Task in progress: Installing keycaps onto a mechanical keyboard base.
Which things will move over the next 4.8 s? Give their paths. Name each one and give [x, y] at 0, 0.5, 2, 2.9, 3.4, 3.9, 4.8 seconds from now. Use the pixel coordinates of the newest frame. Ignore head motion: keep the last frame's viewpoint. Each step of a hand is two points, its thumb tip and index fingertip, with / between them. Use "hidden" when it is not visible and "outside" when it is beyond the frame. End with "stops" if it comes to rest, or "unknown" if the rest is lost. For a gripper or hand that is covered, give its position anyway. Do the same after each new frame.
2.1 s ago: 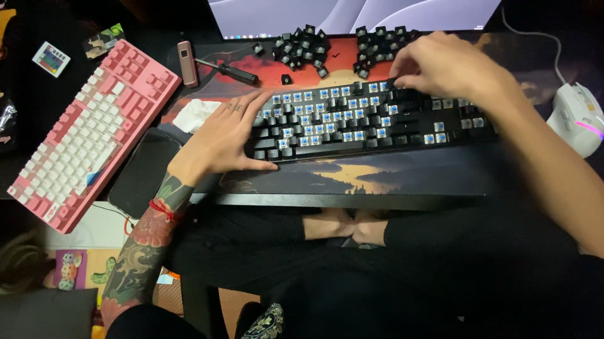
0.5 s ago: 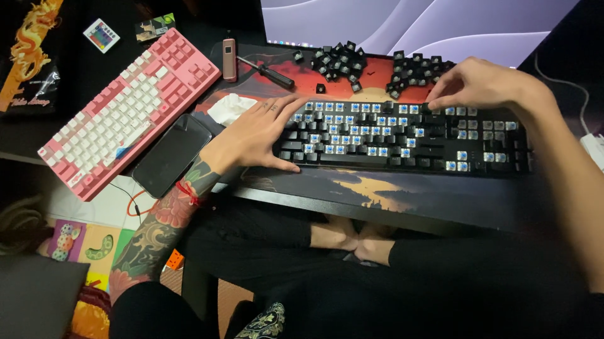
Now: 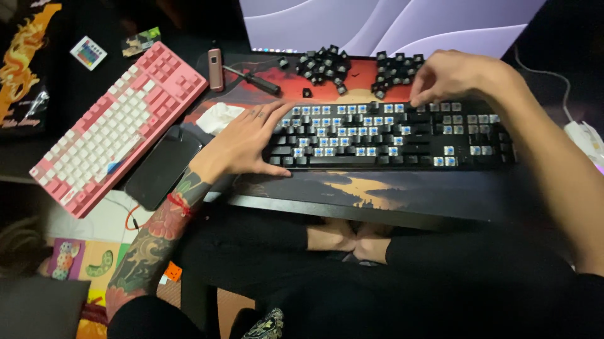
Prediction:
black keycap: hidden hidden [408, 45] [430, 66] [460, 115] [449, 118] [460, 119]
right hand: [415, 109]/[418, 104] [416, 109]/[422, 98] [420, 47]/[408, 33] [432, 79]/[421, 52] [473, 123]/[459, 105] [461, 126]/[454, 111] [436, 86]/[437, 73]

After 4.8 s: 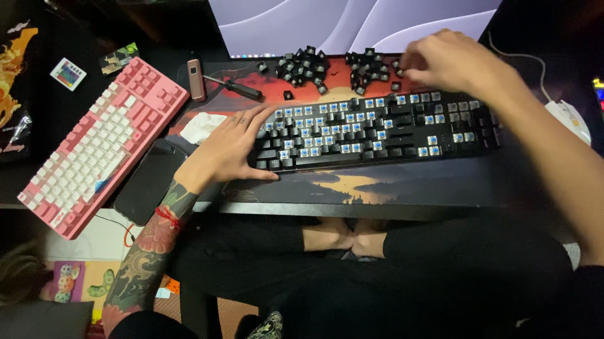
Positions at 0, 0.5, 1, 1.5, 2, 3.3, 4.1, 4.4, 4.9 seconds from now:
black keycap: hidden [391, 74] [397, 38] [410, 48] [464, 124] hidden hidden hidden hidden
black keycap: hidden hidden hidden hidden hidden hidden [412, 73] [419, 91] [417, 102]
left hand: [276, 178]/[272, 105] [275, 181]/[271, 108] [274, 177]/[273, 106] [278, 177]/[275, 105] [289, 179]/[289, 106] [281, 181]/[283, 112] [283, 181]/[281, 110] stops
right hand: [412, 77]/[413, 64] [392, 82]/[395, 68] [418, 46]/[398, 20] [435, 43]/[406, 29] [464, 136]/[454, 119] [432, 95]/[425, 87] [410, 93]/[422, 62] [417, 118]/[436, 64] [415, 120]/[417, 91]

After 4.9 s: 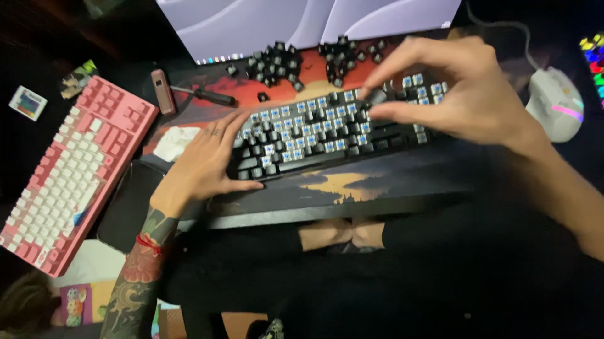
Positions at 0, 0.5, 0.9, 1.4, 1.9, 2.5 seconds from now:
black keycap: [376, 97] [360, 139] [354, 145] [356, 144] [360, 141] [362, 143]
right hand: [375, 118]/[372, 86] [371, 145]/[358, 134] [366, 155]/[358, 147] [365, 149]/[358, 145] [365, 144]/[364, 137] [363, 144]/[373, 124]

